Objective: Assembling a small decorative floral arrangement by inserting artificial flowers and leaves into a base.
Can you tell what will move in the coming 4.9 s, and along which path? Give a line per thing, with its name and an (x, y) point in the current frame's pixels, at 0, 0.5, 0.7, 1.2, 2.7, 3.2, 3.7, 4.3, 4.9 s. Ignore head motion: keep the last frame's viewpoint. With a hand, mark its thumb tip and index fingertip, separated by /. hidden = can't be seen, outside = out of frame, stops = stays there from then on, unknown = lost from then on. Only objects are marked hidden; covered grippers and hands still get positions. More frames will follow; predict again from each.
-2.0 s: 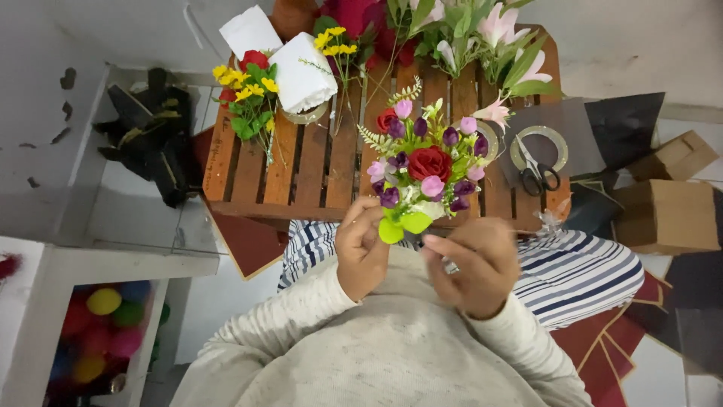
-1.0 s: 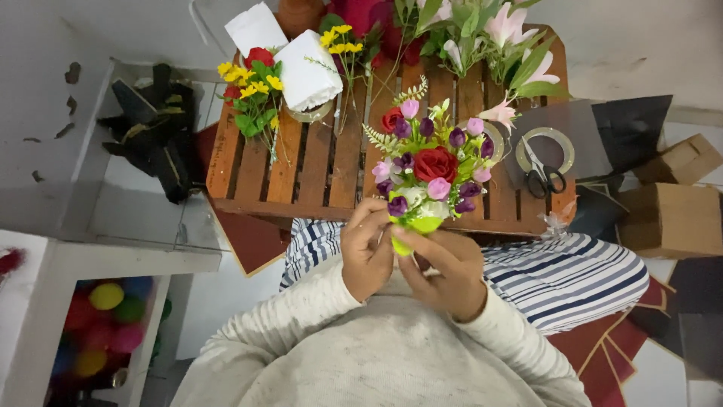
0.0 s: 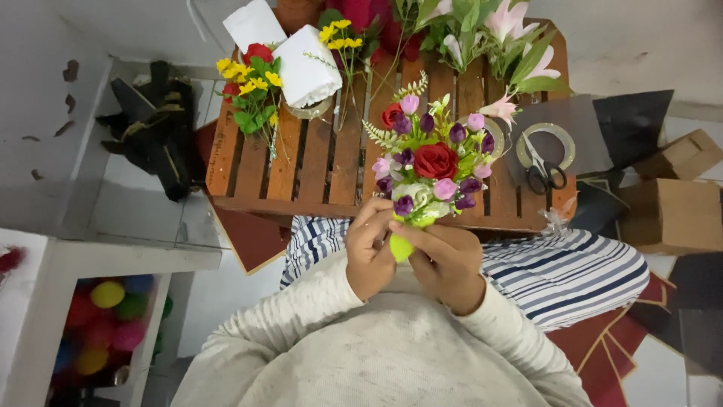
left hand: (398, 222)/(415, 213) (394, 220)/(409, 210) (399, 223)/(416, 216) (394, 221)/(409, 211) (393, 224)/(408, 223) (393, 225)/(411, 225) (390, 227)/(405, 220) (391, 225)/(407, 221) (397, 231)/(411, 244)
right hand: (412, 237)/(391, 224) (415, 256)/(401, 243) (412, 245)/(393, 234) (434, 251)/(441, 237) (431, 227)/(431, 223) (421, 232)/(426, 219) (431, 226)/(435, 218) (428, 228)/(431, 224) (427, 228)/(419, 231)

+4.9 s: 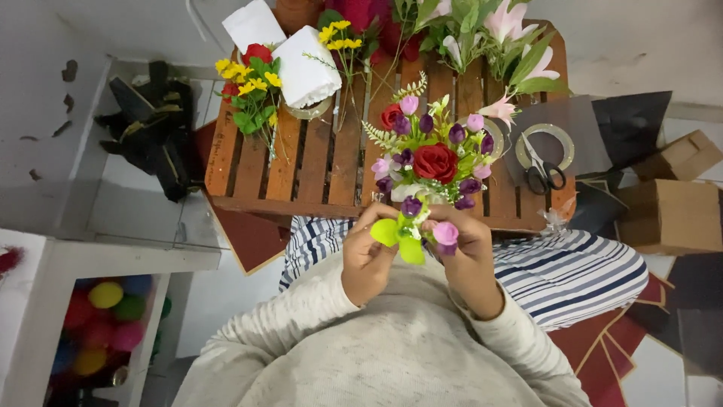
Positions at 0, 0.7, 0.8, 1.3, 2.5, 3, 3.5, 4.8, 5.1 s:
pink and purple flower sprig with lime green leaves: (413, 230) (418, 239) (417, 239) (411, 243) (415, 237) (411, 220) (414, 217) (411, 215) (405, 208)
left hand: (397, 230)/(411, 243) (398, 232)/(417, 241) (397, 233)/(416, 242) (397, 235)/(417, 235) (398, 229)/(417, 234) (394, 222)/(409, 228) (397, 223)/(412, 231) (395, 219)/(408, 227) (389, 218)/(405, 225)
right hand: (427, 227)/(419, 230) (439, 217)/(438, 227) (452, 212)/(445, 218) (410, 238)/(401, 217) (439, 222)/(439, 215) (418, 247)/(404, 238) (426, 233)/(403, 234) (422, 245)/(413, 240) (412, 237)/(407, 235)

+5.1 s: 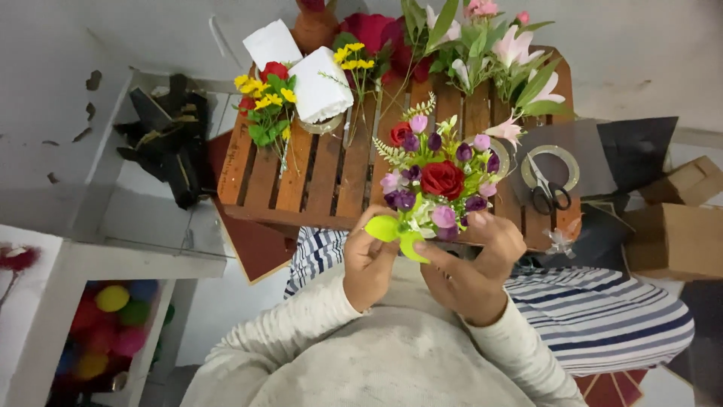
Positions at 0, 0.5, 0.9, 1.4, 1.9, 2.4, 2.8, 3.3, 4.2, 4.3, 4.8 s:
left hand: (396, 233)/(411, 240) (400, 236)/(412, 243) (408, 246)/(419, 230) (399, 236)/(413, 228) (401, 238)/(416, 238) (398, 234)/(410, 240) (396, 236)/(408, 233) (407, 243)/(414, 241) (407, 234)/(424, 234) (403, 233)/(423, 235) (405, 230)/(419, 230)
right hand: (419, 252)/(413, 250) (432, 258)/(427, 257) (403, 257)/(404, 239) (418, 261)/(411, 259) (420, 237)/(420, 238) (413, 246)/(421, 245) (421, 247)/(431, 235) (413, 242)/(411, 235) (398, 227)/(432, 227) (398, 224)/(430, 225) (405, 232)/(415, 237)

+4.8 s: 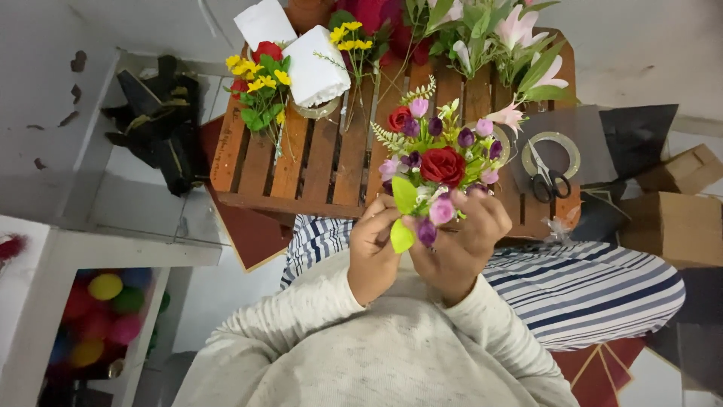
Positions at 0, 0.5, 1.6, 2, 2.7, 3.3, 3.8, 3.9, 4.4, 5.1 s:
pink and purple flower sprig with lime green leaves: (419, 211) (422, 212) (427, 208) (421, 203) (418, 214) (412, 209) (419, 240) (417, 241) (419, 240) (439, 269)
left hand: (405, 218)/(420, 219) (408, 221)/(424, 219) (410, 222)/(420, 217) (404, 218)/(417, 216) (412, 228)/(418, 237) (409, 221)/(415, 210) (418, 239)/(415, 249) (417, 238)/(416, 246) (422, 254)/(427, 257) (428, 267)/(443, 264)
right hand: (405, 221)/(415, 225) (411, 220)/(427, 225) (421, 233)/(415, 228) (412, 250)/(409, 238) (412, 229)/(425, 222) (476, 221)/(467, 212) (433, 226)/(429, 233) (441, 227)/(439, 234) (427, 241)/(419, 233) (444, 227)/(447, 226)

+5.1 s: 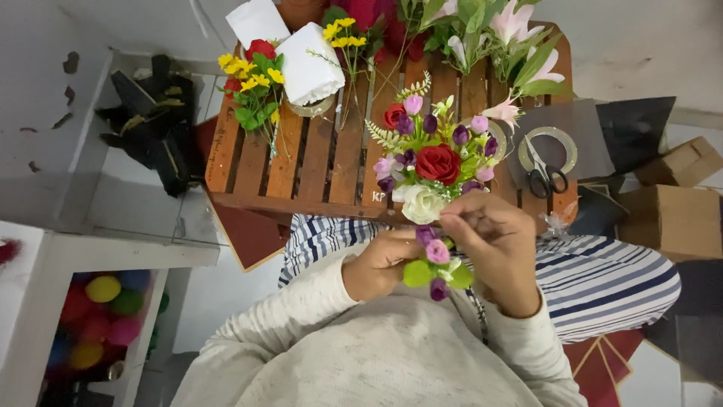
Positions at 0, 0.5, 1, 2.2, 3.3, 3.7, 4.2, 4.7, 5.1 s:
pink and purple flower sprig with lime green leaves: (436, 265) (419, 225) (415, 228) (420, 234) (420, 237) (431, 246) (425, 233) (431, 248) (429, 242)
left hand: (425, 262)/(440, 259) (401, 231)/(421, 235) (400, 226)/(421, 232) (407, 230)/(426, 245) (405, 227)/(418, 244) (407, 225)/(410, 252) (403, 222)/(400, 252) (403, 228)/(406, 258) (402, 223)/(406, 253)
right hand: (441, 222)/(443, 220) (441, 253)/(441, 244) (435, 232)/(450, 234) (452, 223)/(444, 243) (439, 228)/(458, 226) (442, 215)/(487, 194) (456, 211)/(466, 203) (435, 214)/(470, 195) (466, 205)/(486, 183)

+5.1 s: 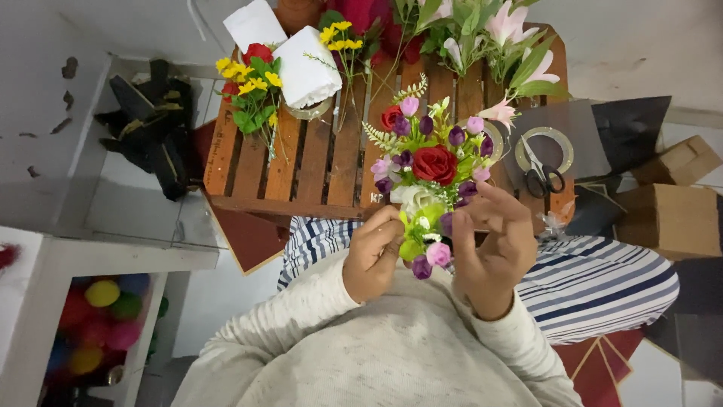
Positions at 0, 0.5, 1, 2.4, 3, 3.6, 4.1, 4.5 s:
pink and purple flower sprig with lime green leaves: (427, 242) (417, 225) (416, 224) (418, 230) (422, 236) stops
left hand: (400, 223)/(405, 254) (403, 225)/(417, 246) (404, 231)/(422, 233) (408, 242)/(422, 234) (410, 239)/(421, 253) (403, 229)/(407, 255) (406, 224)/(405, 250) (409, 230)/(419, 255)
right hand: (463, 205)/(483, 183) (447, 223)/(454, 196) (437, 225)/(447, 208) (444, 241)/(443, 227) (436, 241)/(441, 251) (434, 239)/(447, 226) (432, 245)/(444, 241) (447, 233)/(445, 244)

